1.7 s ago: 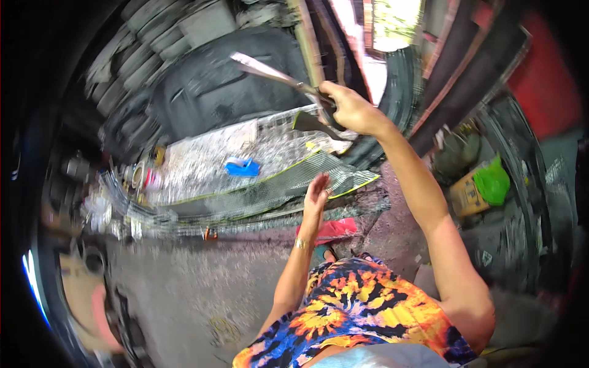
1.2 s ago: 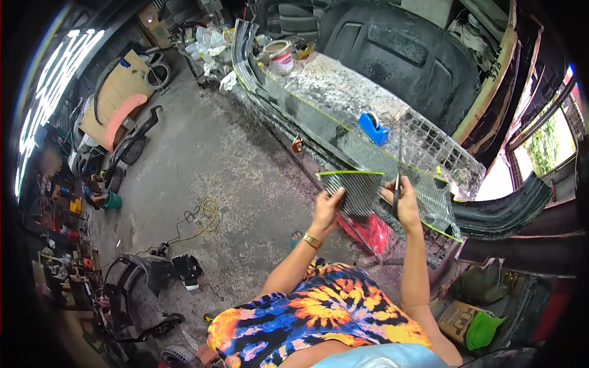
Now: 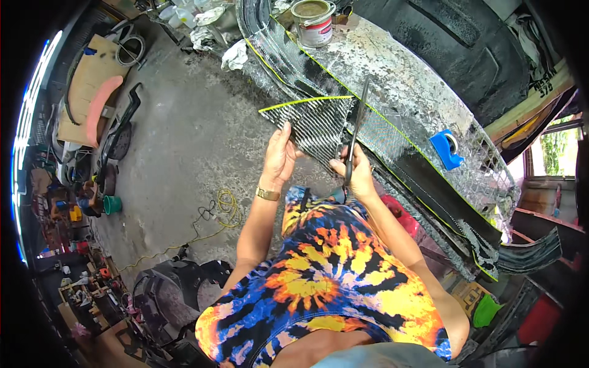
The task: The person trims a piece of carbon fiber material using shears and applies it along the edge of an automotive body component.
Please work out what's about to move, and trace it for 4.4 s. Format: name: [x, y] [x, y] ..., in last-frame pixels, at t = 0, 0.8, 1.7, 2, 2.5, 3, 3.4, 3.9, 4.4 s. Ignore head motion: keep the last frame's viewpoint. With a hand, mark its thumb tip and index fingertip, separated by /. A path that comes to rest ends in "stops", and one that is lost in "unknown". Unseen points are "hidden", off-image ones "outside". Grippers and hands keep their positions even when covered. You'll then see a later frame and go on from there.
large black-handled shears: [354, 138] [346, 95] [341, 101] [341, 102] [341, 103] [342, 106] [342, 106] [344, 115] [351, 139]
small triangular carbon fiber offcut: [316, 127] [330, 76] [331, 81] [329, 82] [327, 86] [327, 90] [326, 90] [323, 97] [284, 68]
left hand: [284, 124]/[300, 120] [319, 54]/[320, 65] [322, 59]/[327, 69] [321, 64]/[324, 72] [318, 66]/[326, 74] [318, 69]/[326, 76] [316, 69]/[324, 75] [315, 83]/[320, 82] [280, 61]/[279, 56]
right hand: [330, 163]/[342, 155] [315, 105]/[328, 105] [311, 106]/[325, 103] [310, 109]/[322, 110] [309, 110]/[323, 113] [310, 113]/[324, 116] [310, 113]/[323, 116] [317, 122]/[329, 124] [330, 139]/[339, 144]

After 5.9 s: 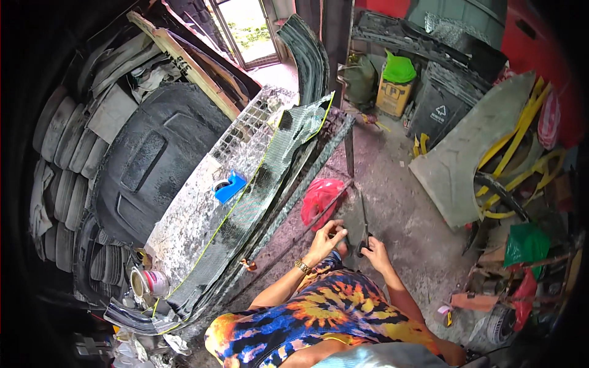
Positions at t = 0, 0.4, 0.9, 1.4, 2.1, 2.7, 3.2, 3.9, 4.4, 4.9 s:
large black-handled shears: [364, 225] [377, 183] [352, 127] [329, 118] [329, 111] stops
long yellow-edged carbon fiber strip: [247, 212] [247, 212] [247, 212] [247, 212] [247, 212] [247, 212] [269, 204] [264, 213] stops
left hand: [344, 231]/[342, 224] [355, 186]/[347, 196] [312, 150]/[308, 145] [324, 131]/[304, 121] [319, 157]/[304, 148] [319, 149]/[305, 135] [316, 152]/[301, 136] [282, 142]/[277, 139] stops
right hand: [361, 249]/[362, 241] [384, 205]/[386, 198] [372, 131]/[363, 124] [339, 120]/[331, 122] [346, 116]/[342, 113] [320, 118]/[326, 123] [313, 115]/[318, 118] [313, 148]/[300, 142] [309, 148]/[299, 143] [308, 149]/[301, 143]

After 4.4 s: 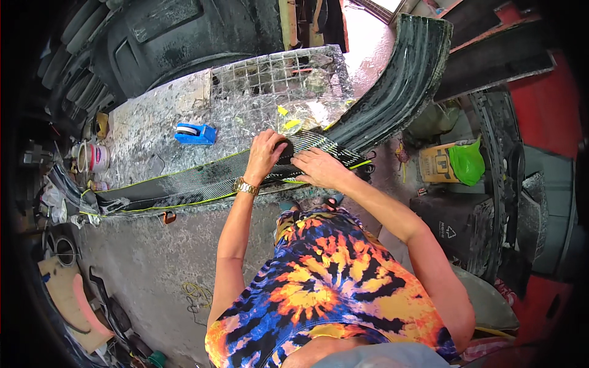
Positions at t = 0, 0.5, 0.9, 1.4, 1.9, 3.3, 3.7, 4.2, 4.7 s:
left hand: [284, 145]/[283, 141] [285, 140]/[282, 138] [272, 145]/[271, 138] [257, 166]/[246, 167] [270, 164]/[255, 167] [313, 161]/[312, 152] [316, 162]/[315, 151] [291, 162]/[284, 156] [285, 164]/[269, 165]
right hand: [299, 179]/[297, 162] [298, 178]/[298, 164] [300, 176]/[298, 161] [303, 175]/[301, 162] [302, 177]/[298, 162] [350, 147]/[343, 136] [328, 158]/[320, 149] [325, 161]/[324, 149] [323, 161]/[323, 149]

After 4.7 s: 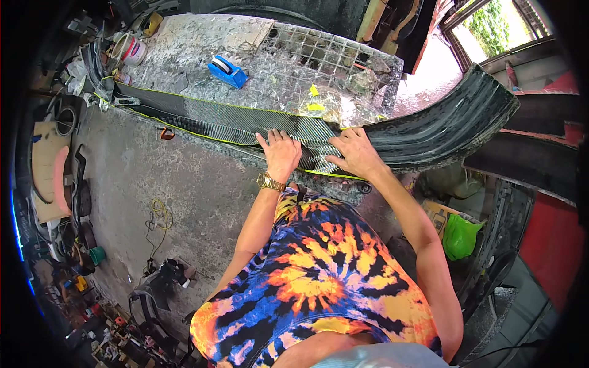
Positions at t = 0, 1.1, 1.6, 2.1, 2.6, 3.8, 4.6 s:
left hand: [294, 140]/[280, 133] [318, 154]/[321, 144] [318, 151]/[319, 141] [320, 154]/[318, 145] [323, 155]/[321, 146] [316, 161]/[318, 145] [320, 166]/[320, 146]
right hand: [328, 158]/[336, 147] [333, 157]/[336, 142] [373, 342]/[354, 336] [367, 321]/[340, 316] [382, 250]/[351, 240] [328, 268]/[302, 238] [330, 224]/[324, 209]

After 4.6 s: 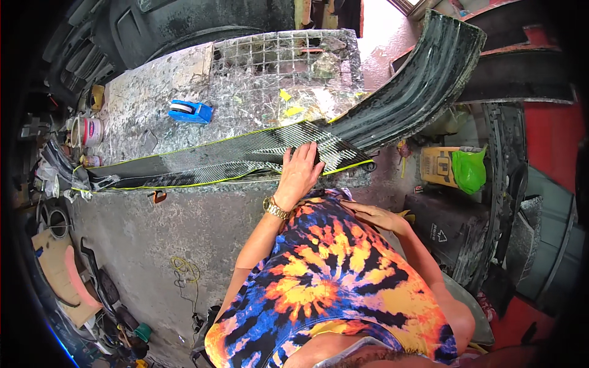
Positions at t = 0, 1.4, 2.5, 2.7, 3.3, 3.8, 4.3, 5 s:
left hand: [322, 164]/[314, 144] [336, 148]/[329, 124] [313, 173]/[317, 155] [315, 171]/[318, 155] [310, 170]/[314, 155] [317, 174]/[317, 160] [318, 180]/[315, 176] [298, 171]/[301, 176]
right hand: [355, 215]/[342, 203] [388, 222]/[388, 220] [346, 166]/[332, 155] [349, 162]/[338, 152] [348, 161]/[338, 155] [312, 157]/[292, 148] [315, 156]/[296, 153] [319, 159]/[300, 160]

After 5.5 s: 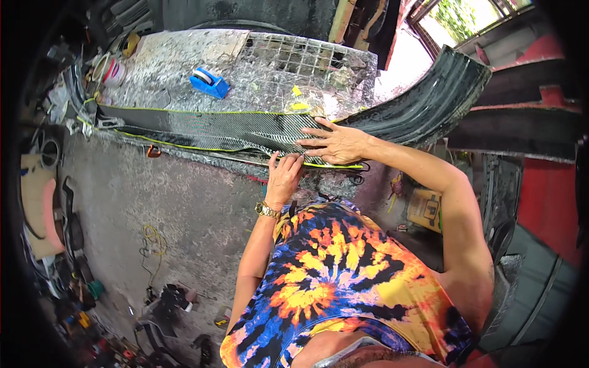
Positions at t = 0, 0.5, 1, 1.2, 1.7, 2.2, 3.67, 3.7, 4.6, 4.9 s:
long yellow-edged carbon fiber strip: [219, 131] [228, 128] [230, 129] [230, 129] [224, 128] [218, 132] [205, 133] [206, 133] [223, 129] [227, 130]
left hand: [301, 169]/[303, 158] [305, 165]/[310, 155] [312, 168]/[318, 152] [318, 171]/[325, 152] [320, 173]/[326, 155] [323, 176]/[329, 158] [301, 147]/[295, 139] [303, 147]/[297, 139] [305, 144]/[305, 135] [310, 148]/[309, 137]
right hand: [322, 158]/[306, 152] [342, 156]/[327, 150] [354, 155]/[339, 150] [354, 155]/[340, 151] [330, 153]/[322, 139] [323, 154]/[323, 140] [319, 151]/[315, 136] [319, 150]/[315, 136] [343, 132]/[341, 118] [341, 150]/[338, 149]

